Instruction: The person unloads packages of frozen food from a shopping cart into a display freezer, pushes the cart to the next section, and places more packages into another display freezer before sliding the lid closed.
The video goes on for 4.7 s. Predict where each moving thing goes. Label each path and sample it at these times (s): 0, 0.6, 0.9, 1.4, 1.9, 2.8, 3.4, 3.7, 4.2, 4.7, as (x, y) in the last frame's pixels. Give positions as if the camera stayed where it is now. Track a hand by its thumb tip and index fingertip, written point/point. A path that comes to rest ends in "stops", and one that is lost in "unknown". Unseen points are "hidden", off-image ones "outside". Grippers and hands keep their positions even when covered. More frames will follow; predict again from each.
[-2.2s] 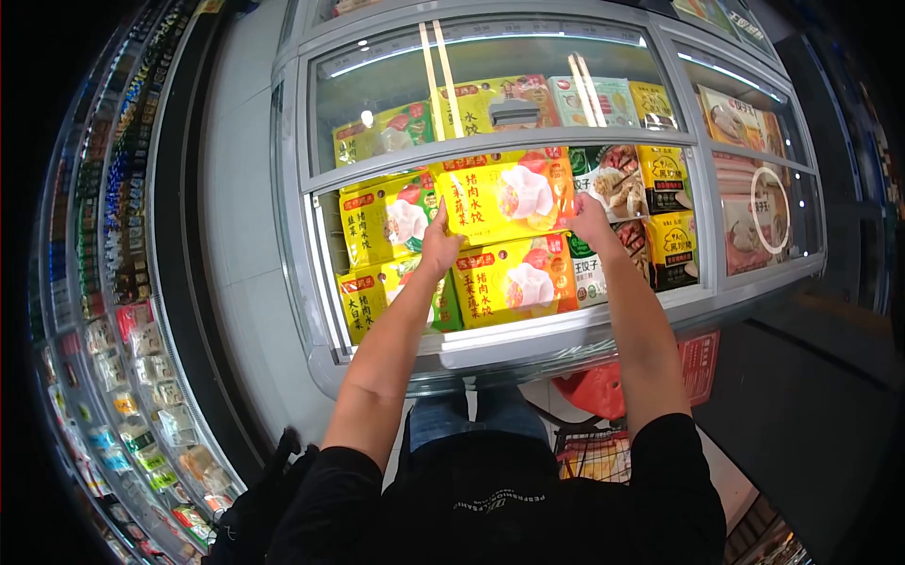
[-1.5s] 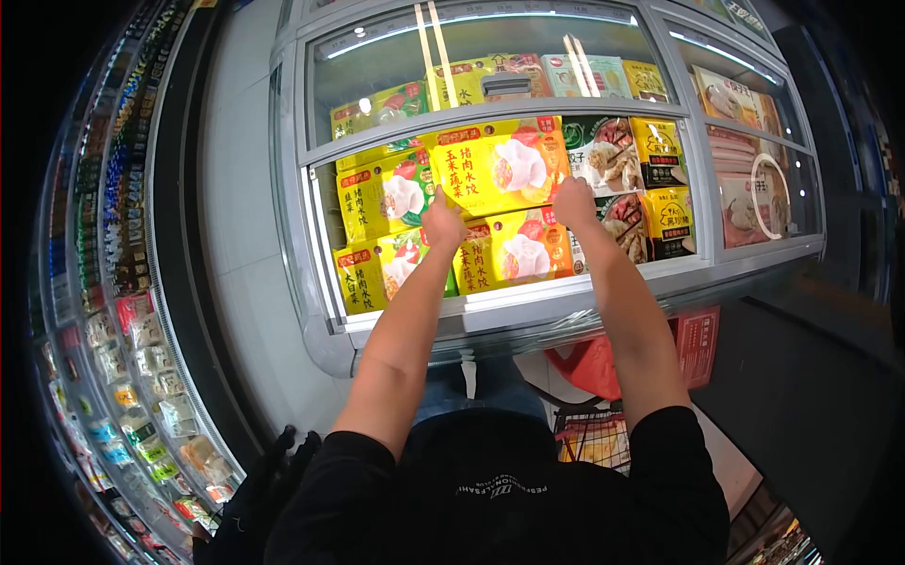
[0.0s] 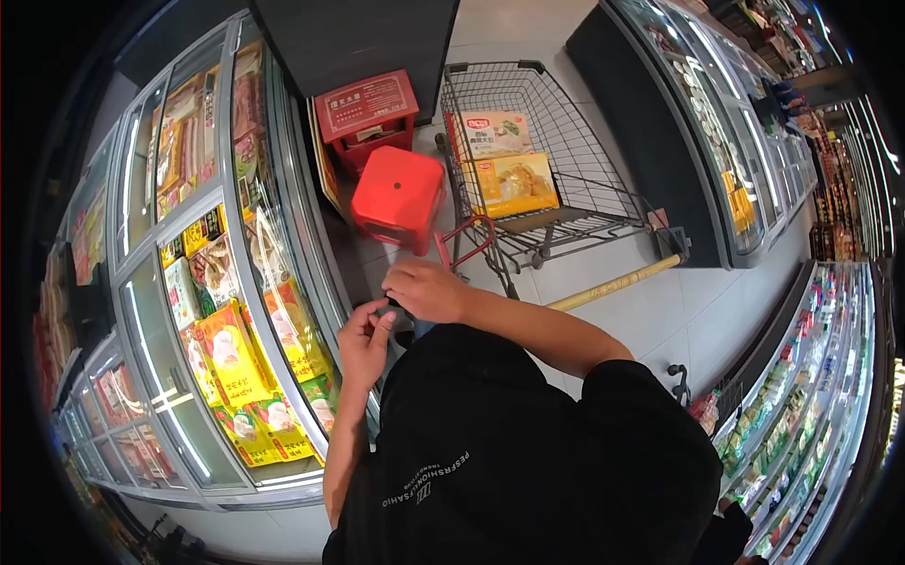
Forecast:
left hand: (392, 315)/(385, 302) (482, 315)/(475, 298) (495, 299)/(488, 278) (460, 311)/(452, 281) (511, 281)/(503, 251) (525, 268)/(517, 241) (532, 273)/(524, 244) (533, 273)/(525, 243) (307, 328)/(278, 320) (199, 398)/(182, 414)
right hand: (396, 294)/(396, 290) (480, 286)/(480, 281) (490, 276)/(491, 271) (460, 284)/(461, 279) (518, 251)/(520, 247) (527, 226)/(529, 222) (529, 227)/(533, 225) (547, 229)/(548, 226) (520, 228)/(523, 225) (396, 272)/(395, 268)

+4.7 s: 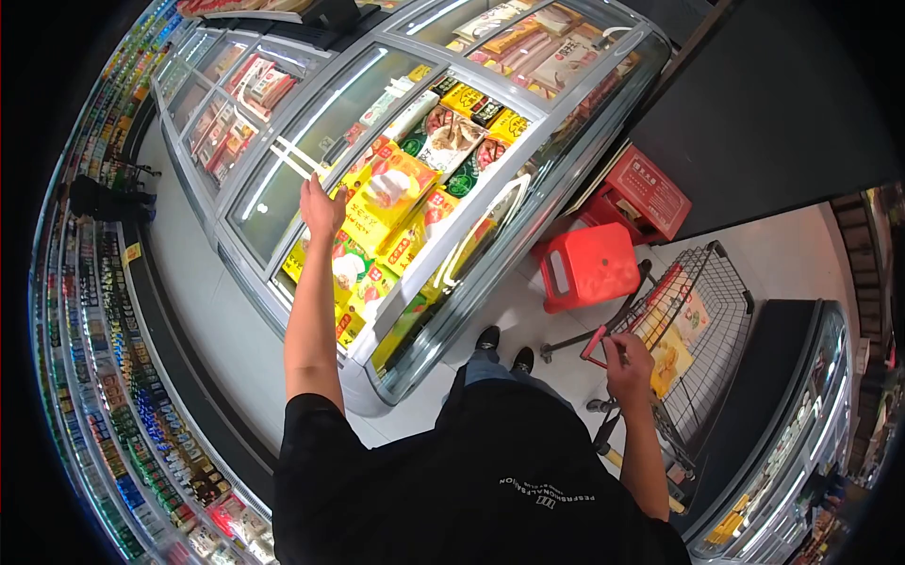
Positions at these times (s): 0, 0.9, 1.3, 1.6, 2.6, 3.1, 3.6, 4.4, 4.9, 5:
sliding glass freezer lid: (322, 153) (327, 140) (333, 142) (334, 141) (351, 178) (388, 199) (395, 185) (392, 180) stops
wire shopping cart: (683, 346) (683, 346) (683, 346) (683, 346) (683, 346) (683, 346) (683, 346) (683, 346) (683, 346) (686, 369)
left hand: (344, 187)/(313, 174) (341, 195)/(319, 174) (346, 186)/(328, 167) (347, 183)/(327, 162) (376, 214)/(354, 189) (415, 237)/(384, 211) (438, 264)/(426, 239) (439, 261)/(408, 224) (577, 388)/(590, 358) (596, 447)/(622, 426)
right hand: (609, 343)/(613, 341) (336, 171)/(329, 153) (326, 170)/(323, 151) (326, 169)/(324, 151) (366, 194)/(359, 183) (400, 219)/(392, 205) (413, 234)/(415, 221) (458, 287)/(458, 276) (676, 465)/(677, 469) (667, 476)/(663, 483)

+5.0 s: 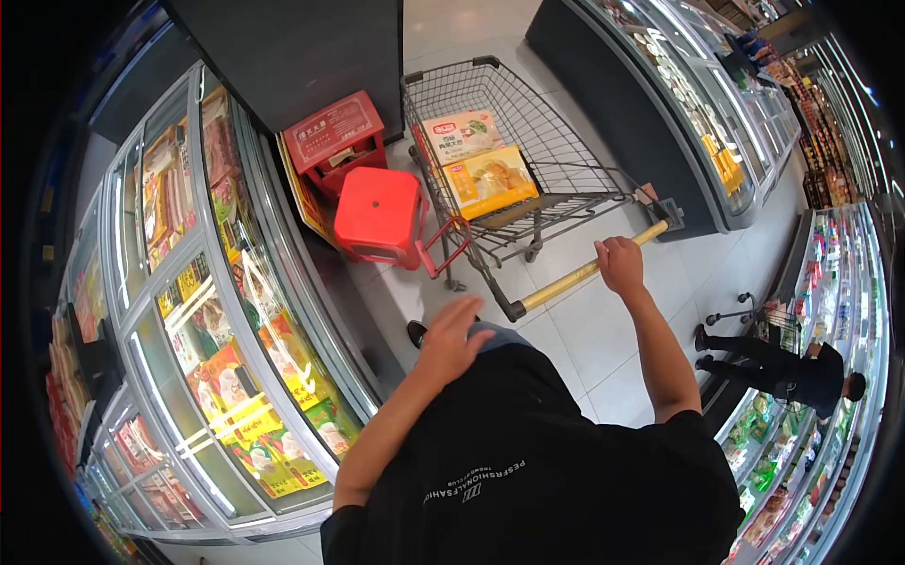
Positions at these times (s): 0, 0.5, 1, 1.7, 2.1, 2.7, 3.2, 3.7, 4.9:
wire shopping cart: (512, 162) (524, 177) (548, 218) (572, 307) (575, 342) (588, 396) (590, 461) (591, 525) outside
left hand: (489, 335)/(478, 299) (549, 317)/(543, 305) (558, 366)/(559, 361) (541, 462)/(541, 459) (532, 494)/(535, 491) (552, 530)/(555, 528) outside outside outside
right hand: (599, 245)/(606, 251) (604, 254)/(621, 261) (616, 315)/(632, 317) (601, 421)/(615, 418) (595, 458)/(608, 456) (605, 496)/(617, 491) (590, 551)/(600, 542) outside outside

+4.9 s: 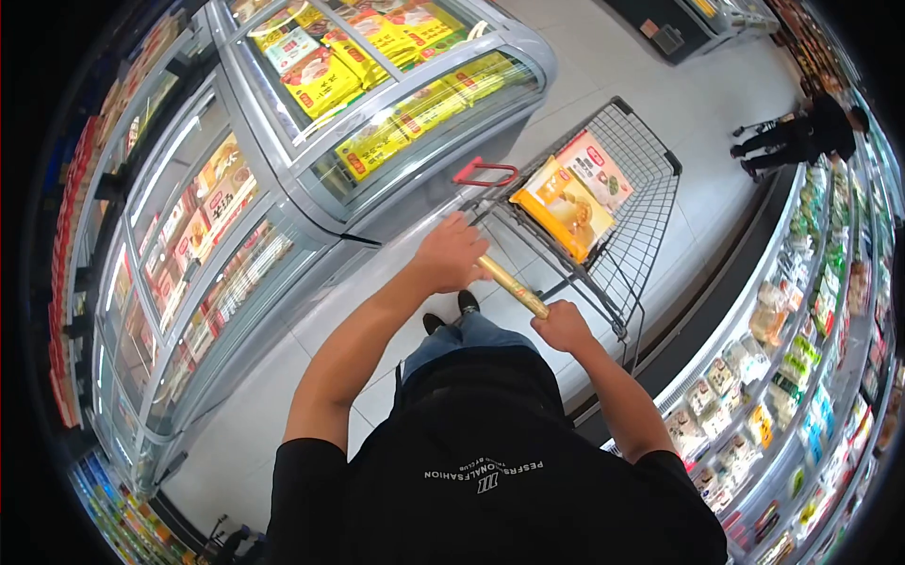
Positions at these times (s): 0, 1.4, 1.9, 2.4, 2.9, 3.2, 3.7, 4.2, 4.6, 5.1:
wire shopping cart: (587, 212) (446, 326) (457, 322) (472, 273) (465, 254) (448, 251) (437, 252) (435, 222) stops
left hand: (485, 283)/(479, 255) (290, 393)/(287, 393) (298, 367)/(297, 370) (306, 330)/(304, 336) (294, 353)/(290, 341) (239, 356)/(236, 335) (196, 356)/(194, 345) (188, 348)/(187, 339) (182, 334)/(176, 321) (177, 283)/(167, 266)
right hand: (536, 319)/(549, 324) (342, 446)/(358, 448) (346, 430)/(360, 433) (356, 399)/(373, 405) (368, 389)/(388, 395) (295, 368)/(301, 351) (284, 341)/(292, 339) (223, 316)/(219, 305) (196, 295)/(191, 284) (173, 271)/(165, 262)

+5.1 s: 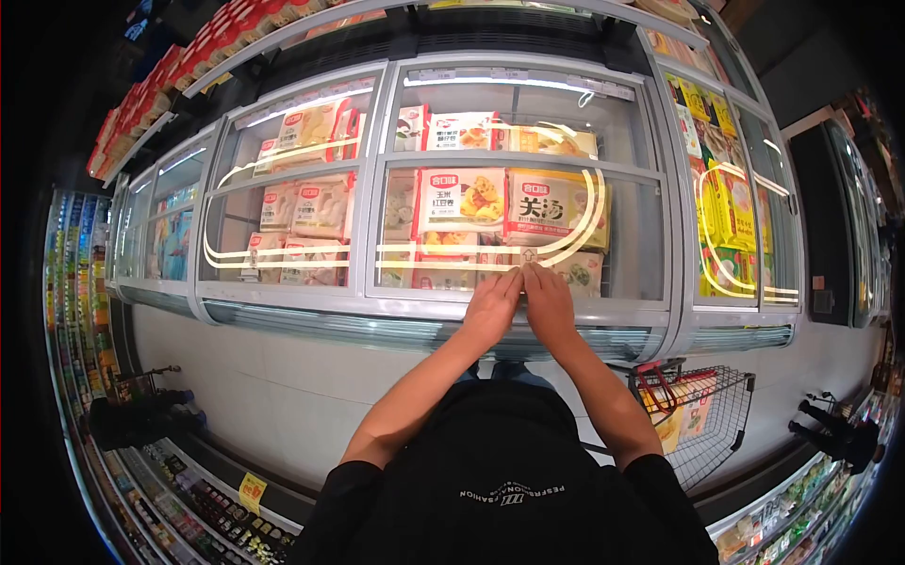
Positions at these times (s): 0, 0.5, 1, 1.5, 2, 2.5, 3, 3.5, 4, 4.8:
sliding glass freezer lid: (520, 229) (519, 224) (513, 210) (521, 162) (523, 128) (533, 121) (538, 127) stops
left hand: (515, 303)/(521, 272) (510, 291)/(517, 276) (512, 271)/(515, 258) (516, 197)/(518, 197) (518, 156)/(518, 158) (516, 149)/(517, 149) (537, 262)/(545, 239) (545, 439)/(561, 433) (682, 438)/(689, 421) (660, 409)/(666, 396)
right hand: (530, 291)/(528, 268) (529, 291)/(529, 281) (531, 275)/(528, 268) (530, 200)/(529, 199) (530, 159)/(530, 159) (527, 149)/(529, 151) (525, 233)/(530, 226) (564, 456)/(579, 448) (666, 462)/(666, 465) (644, 451)/(643, 449)

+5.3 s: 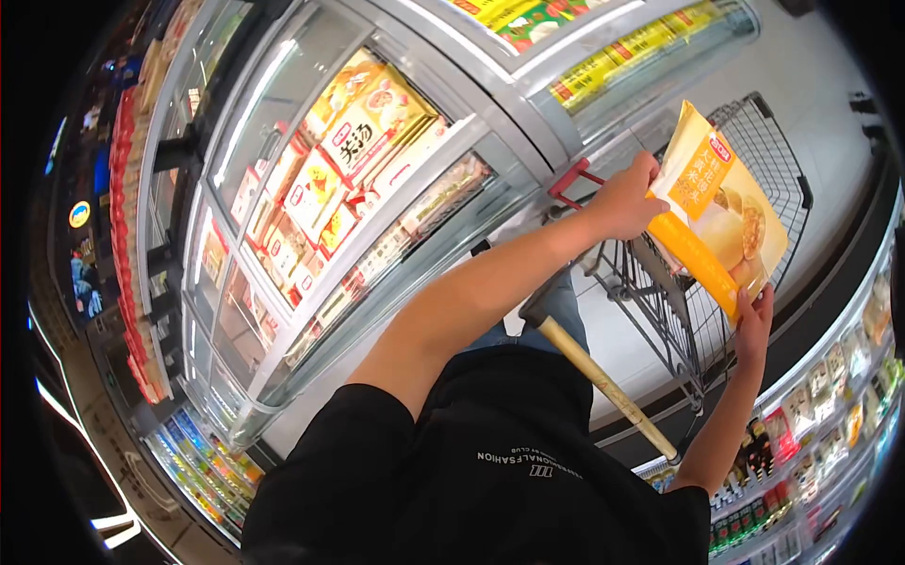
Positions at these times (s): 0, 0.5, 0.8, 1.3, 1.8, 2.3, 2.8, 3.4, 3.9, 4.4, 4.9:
yellow steamed bun package: (718, 212) (341, 142) (282, 176) (336, 170) (322, 91) (329, 96) (320, 85) (320, 85) hidden hidden hidden
left hand: (661, 209)/(649, 176) (284, 220)/(276, 199) (251, 248)/(245, 231) (318, 229)/(314, 211) (305, 136)/(302, 133) (317, 133)/(314, 131) (326, 188)/(327, 173) (524, 334)/(536, 312) (665, 285)/(666, 261) (644, 217)/(636, 195) (646, 211)/(637, 188)
right hand: (744, 287)/(752, 274) (384, 141)/(401, 122) (306, 162)/(317, 143) (370, 142)/(378, 130) (350, 70)/(356, 62) (361, 75)/(367, 69) (358, 134)/(350, 113) (636, 269)/(643, 267) (695, 270)/(703, 273) (678, 263)/(692, 266) (673, 254)/(676, 251)

